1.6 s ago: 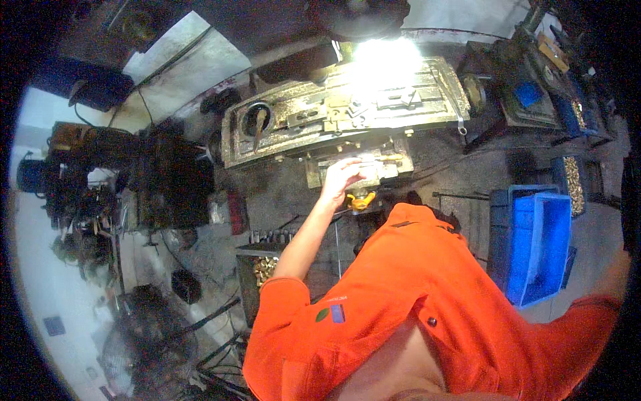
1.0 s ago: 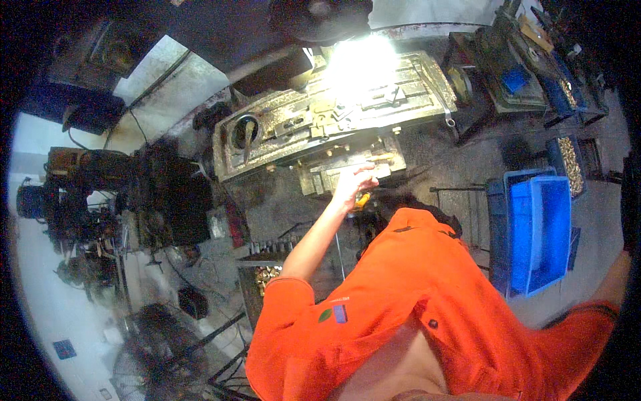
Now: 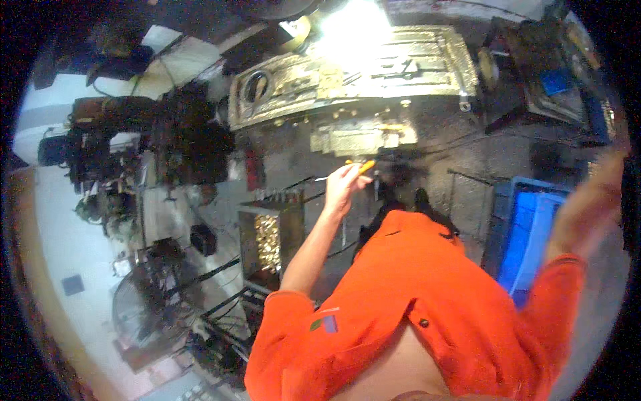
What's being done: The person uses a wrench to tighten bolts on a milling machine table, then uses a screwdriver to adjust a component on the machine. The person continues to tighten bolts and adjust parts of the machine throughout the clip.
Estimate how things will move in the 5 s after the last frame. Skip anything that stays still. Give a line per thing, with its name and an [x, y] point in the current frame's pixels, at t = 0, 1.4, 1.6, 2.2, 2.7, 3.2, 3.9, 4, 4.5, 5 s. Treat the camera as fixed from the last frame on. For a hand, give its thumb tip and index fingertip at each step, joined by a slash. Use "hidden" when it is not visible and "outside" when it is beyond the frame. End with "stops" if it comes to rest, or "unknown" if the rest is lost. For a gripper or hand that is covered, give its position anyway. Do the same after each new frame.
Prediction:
left hand: [360, 166]/[364, 163] [328, 107]/[347, 106] [321, 114]/[338, 109] [340, 99]/[341, 91] [322, 89]/[323, 72] [329, 96]/[330, 65] [335, 104]/[340, 63] [335, 104]/[340, 64] stops

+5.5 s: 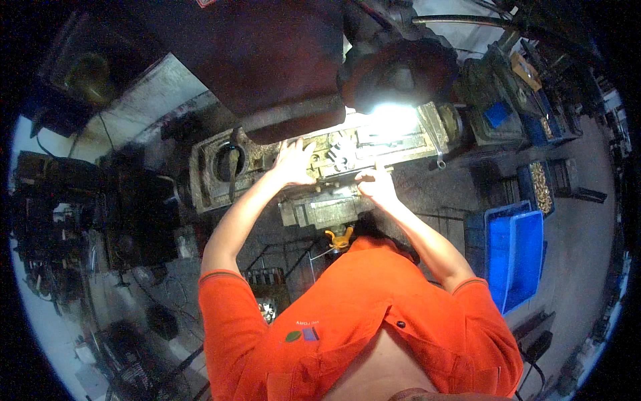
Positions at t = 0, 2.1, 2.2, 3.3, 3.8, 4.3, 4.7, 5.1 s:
right hand: [361, 186]/[359, 179] [372, 166]/[375, 168] [372, 166]/[375, 167] [367, 181]/[369, 175] [369, 181]/[369, 173] [378, 191]/[376, 176] [385, 222]/[380, 194] [416, 224]/[423, 200]

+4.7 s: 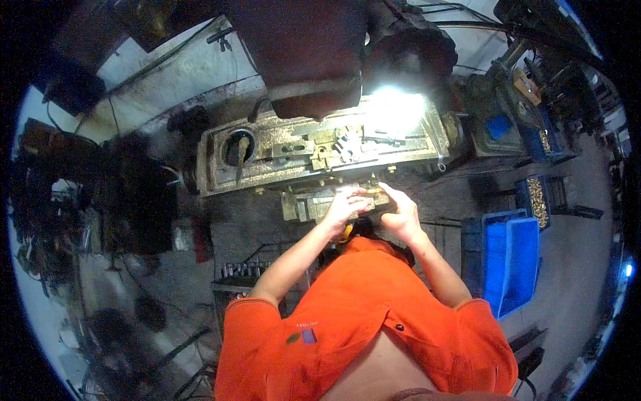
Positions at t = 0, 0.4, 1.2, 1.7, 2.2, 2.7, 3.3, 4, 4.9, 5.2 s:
left hand: [365, 202]/[366, 192] [386, 195]/[407, 199] [363, 201]/[381, 203] [363, 220]/[369, 217] [346, 226]/[347, 221] [331, 267]/[326, 263] [329, 265]/[334, 270] [311, 228]/[311, 222] [310, 191]/[306, 180] [324, 179]/[321, 168]
right hand: [386, 214]/[383, 186] [416, 221]/[423, 198] [387, 214]/[366, 218] [395, 241]/[383, 217] [404, 233]/[392, 217] [411, 246]/[407, 240] [423, 250]/[420, 249] [437, 188]/[429, 175] [432, 187]/[425, 173] [409, 164]/[396, 143]

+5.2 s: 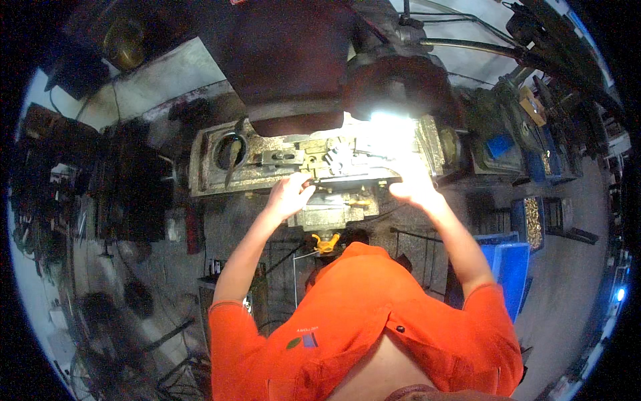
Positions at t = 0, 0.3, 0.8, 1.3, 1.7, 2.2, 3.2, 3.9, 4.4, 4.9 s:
left hand: [312, 189]/[310, 178] [321, 183]/[318, 174] [307, 187]/[302, 183] [306, 188]/[302, 179] [296, 195]/[292, 185] [294, 195]/[288, 189] [302, 177]/[301, 176] [305, 182]/[299, 181] stops
right hand: [399, 182]/[388, 160] [368, 143]/[365, 133] [385, 117]/[373, 130] [382, 164]/[385, 155] [403, 157]/[396, 132] [437, 187]/[428, 178] [427, 176]/[429, 169] [364, 137]/[364, 127] [360, 142]/[359, 130] [380, 170]/[375, 158]

